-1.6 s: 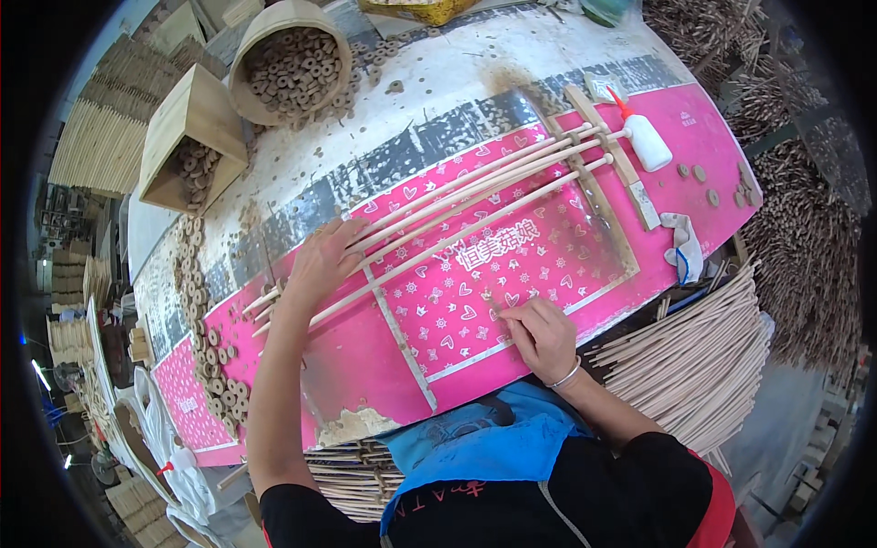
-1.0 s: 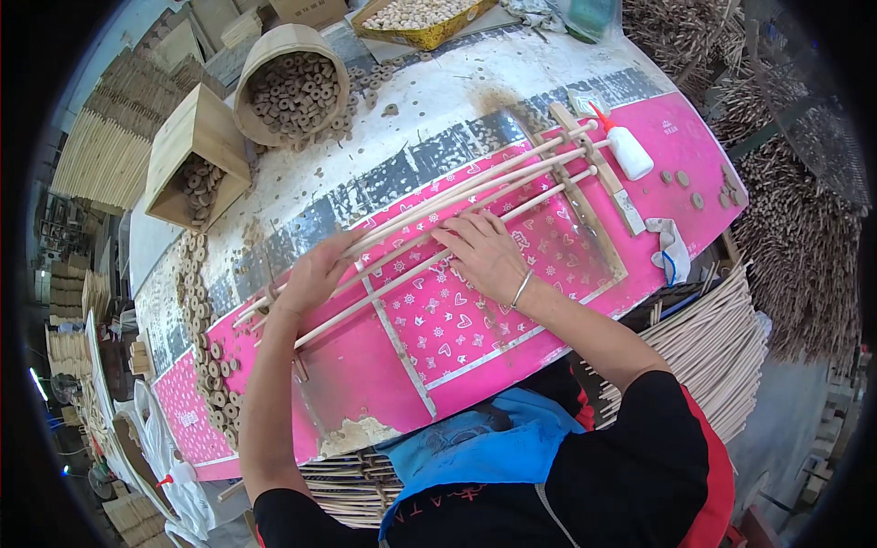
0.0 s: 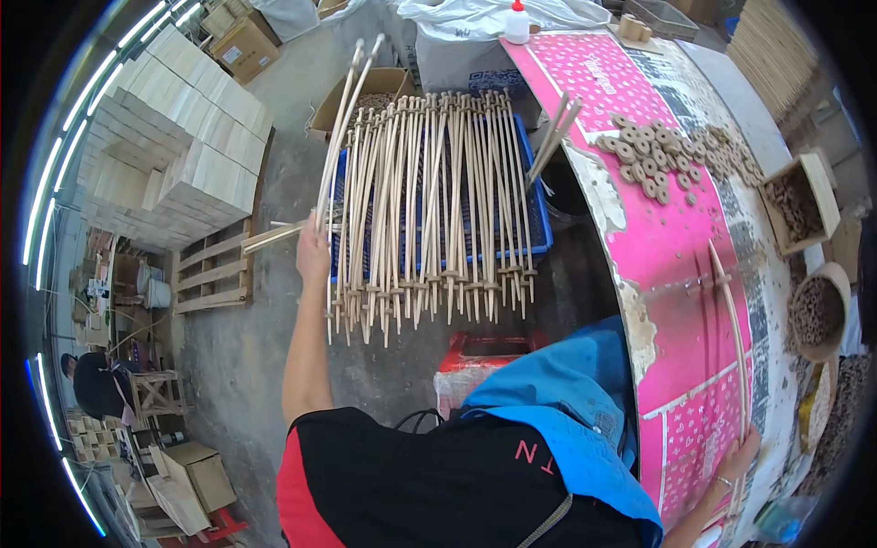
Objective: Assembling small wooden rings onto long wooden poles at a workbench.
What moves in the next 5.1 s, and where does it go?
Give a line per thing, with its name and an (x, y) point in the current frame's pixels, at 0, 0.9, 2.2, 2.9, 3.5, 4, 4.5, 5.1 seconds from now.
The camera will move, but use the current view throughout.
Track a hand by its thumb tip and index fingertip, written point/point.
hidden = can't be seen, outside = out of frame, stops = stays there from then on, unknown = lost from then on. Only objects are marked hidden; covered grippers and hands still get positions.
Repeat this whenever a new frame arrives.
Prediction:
bunch of wooden poles with rings: (329, 171) (349, 185) hidden hidden hidden hidden hidden hidden
bunch of wooden poles with rings: (741, 377) (623, 269) hidden hidden hidden hidden hidden hidden
white work glove with blue cuff: outside outside outside outside (755, 457) (678, 507) (731, 472) (665, 283)
left hand: (322, 230)/(315, 210) (359, 198)/(343, 176) (334, 233)/(332, 226) (629, 306)/(643, 307) (655, 372)/(668, 379) (649, 331)/(664, 332) (644, 341)/(668, 339) (626, 249)/(636, 238)
right hand: (739, 441)/(752, 425) (708, 296)/(701, 262) (711, 468)/(720, 461) outside (749, 457)/(754, 455) (685, 506)/(690, 505) (739, 466)/(739, 467) (666, 304)/(669, 300)

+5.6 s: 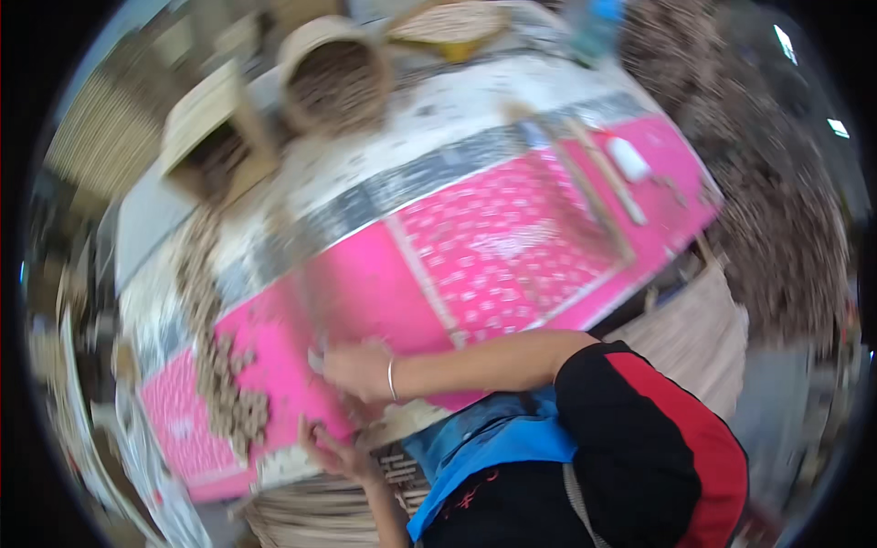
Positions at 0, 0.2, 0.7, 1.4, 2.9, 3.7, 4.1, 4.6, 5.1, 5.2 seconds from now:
white work glove with blue cuff: (323, 362) (481, 345) (654, 250) (663, 251) stops
large bundle of ball-tipped wooden poles: hidden hidden hidden (670, 324) (656, 322) (663, 325) (666, 326) (735, 331) (750, 345) (750, 343)
left hand: (320, 424)/(305, 411) (343, 383)/(333, 362) (537, 301)/(545, 287) (589, 295)/(597, 286) (581, 299)/(595, 292) (581, 299)/(594, 291) (582, 299)/(595, 290) (650, 319)/(669, 273) (679, 375)/(713, 313) (686, 369)/(716, 308)
right hand: (347, 368)/(338, 357) (480, 341)/(474, 331) (647, 261)/(652, 249) (657, 330)/(670, 347) (649, 311)/(651, 327) (657, 314)/(656, 316) (666, 320)/(660, 317) (733, 329)/(729, 315) (740, 341)/(738, 324) (743, 341)/(741, 323)

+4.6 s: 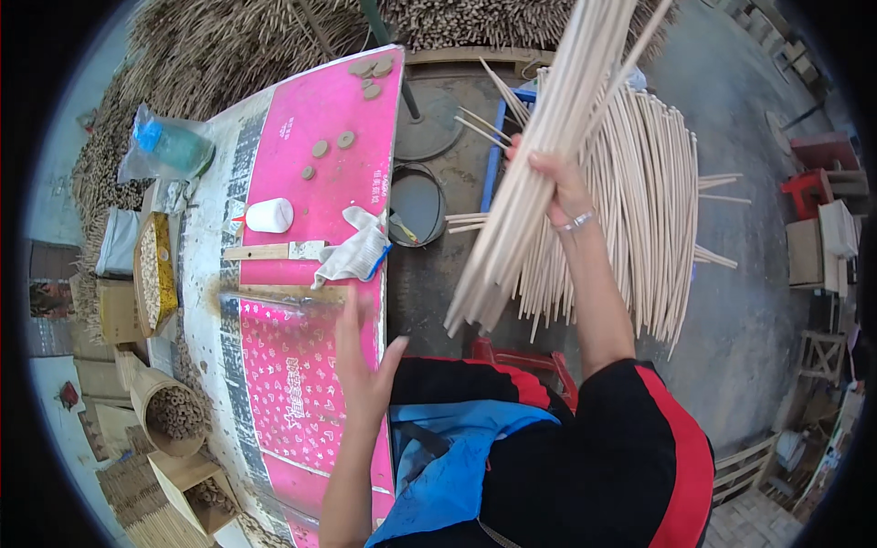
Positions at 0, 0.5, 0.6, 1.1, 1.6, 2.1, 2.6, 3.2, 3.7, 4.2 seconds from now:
large bundle of ball-tipped wooden poles: (545, 144) (572, 145) (570, 142) (590, 187) (568, 203) (547, 214) (557, 215) (580, 198) (514, 146) (225, 381)
left hand: (402, 340)/(357, 292) (512, 318)/(461, 217) (516, 297)/(465, 197) (544, 305)/(545, 276) (526, 287)/(532, 265) (521, 291)/(524, 256) (522, 289)/(523, 247) (516, 302)/(518, 228) (406, 385)/(381, 301) (358, 544)/(296, 521)
right hand: (531, 159)/(518, 140) (544, 177)/(526, 150) (543, 175)/(525, 147) (566, 203)/(542, 195) (554, 212)/(544, 211) (576, 219)/(545, 214) (593, 227)/(605, 219) (616, 194)/(583, 175) (481, 220)/(464, 201) (284, 502)/(267, 474)

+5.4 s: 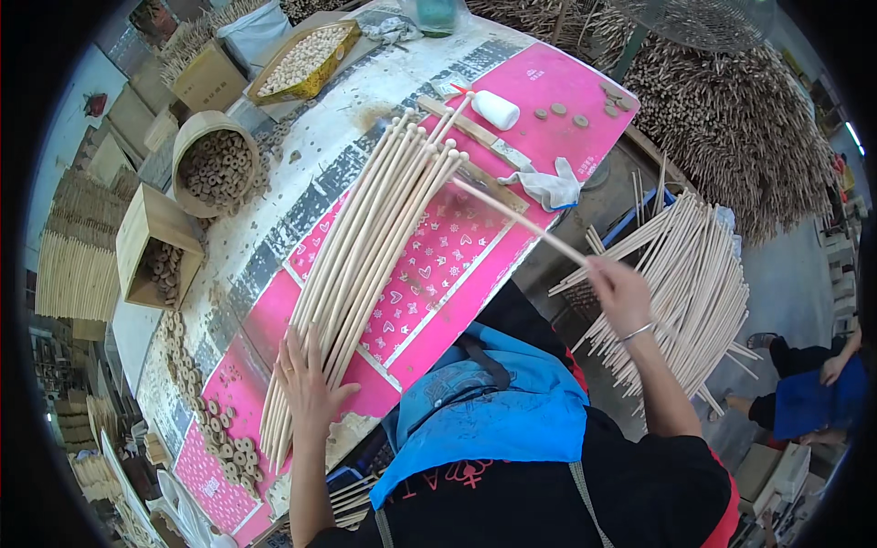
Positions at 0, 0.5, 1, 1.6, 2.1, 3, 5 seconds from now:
large bundle of ball-tipped wooden poles: (359, 253) (367, 248) (363, 254) (360, 272) (350, 270) (326, 272) (364, 234)
single ball-tipped wooden pole: (582, 260) (668, 251) (663, 286) (506, 238) (478, 249) hidden hidden
left hand: (352, 389)/(301, 329) (299, 350)/(285, 323) (316, 347)/(284, 312) (369, 341)/(365, 309) (303, 359)/(303, 340) (326, 352)/(323, 317) (345, 359)/(335, 322)
right hand: (594, 273)/(592, 263) (683, 266)/(683, 254) (663, 288)/(663, 286) (481, 202)/(472, 200) (444, 258)/(432, 256) (370, 219)/(360, 215) (340, 61)/(342, 61)

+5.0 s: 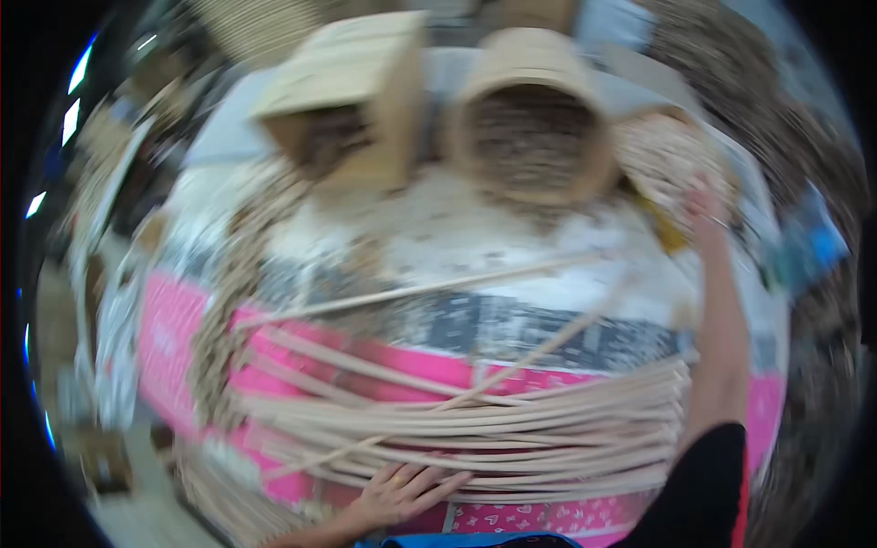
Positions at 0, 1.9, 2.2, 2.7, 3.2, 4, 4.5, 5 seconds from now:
left hand: (432, 486)/(468, 472) (440, 443)/(465, 432) (435, 436)/(459, 425) (438, 440)/(462, 427) (434, 438)/(460, 425) (444, 473)/(468, 461) (441, 470)/(465, 457) (457, 479)/(469, 463)

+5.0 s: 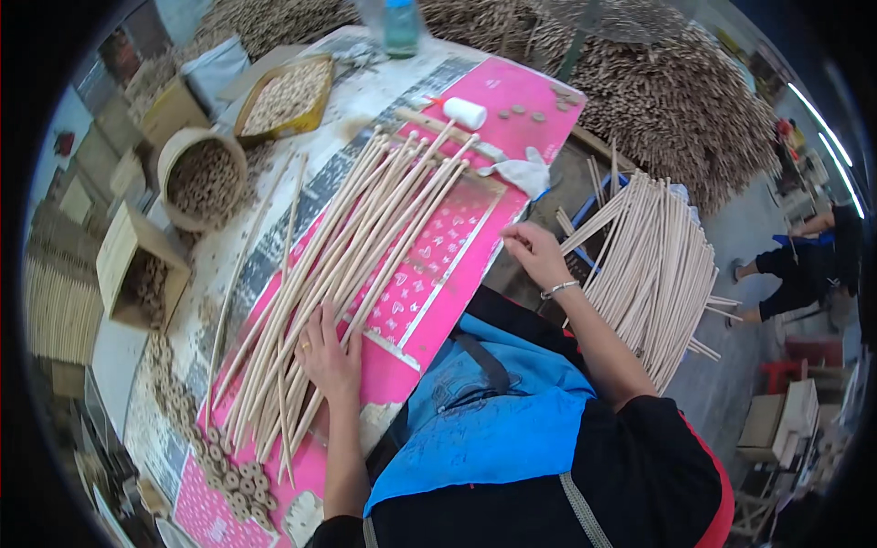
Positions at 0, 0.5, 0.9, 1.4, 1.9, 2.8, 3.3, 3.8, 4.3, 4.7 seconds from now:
large bundle of ball-tipped wooden poles: (336, 267) (336, 267) (336, 267) (336, 267) (353, 270) (363, 279) (366, 282) (343, 320) (357, 332) (347, 327)
single ball-tipped wooden pole: (285, 281) (285, 281) (283, 265) (275, 224) hidden hidden hidden hidden hidden hidden
small bunch of ball-tipped wooden poles: hidden hidden hidden hidden hidden (319, 232) (321, 233) (286, 281) (264, 275) (313, 184)
left hand: (355, 328)/(326, 301) (339, 335)/(320, 308) (285, 273)/(258, 254) (273, 245)/(274, 227) (256, 277)/(234, 255) (320, 256)/(313, 221) (329, 248)/(322, 213) (322, 231)/(313, 198) (360, 263)/(330, 250) (349, 254)/(333, 251)
right hand: (509, 243)/(506, 235) (413, 255)/(401, 243) (417, 268)/(404, 255) (426, 268)/(415, 259) (389, 230)/(373, 212) (378, 226)/(375, 219) (379, 227)/(373, 219) (369, 216)/(345, 202) (348, 188)/(337, 182) (469, 192)/(466, 194)

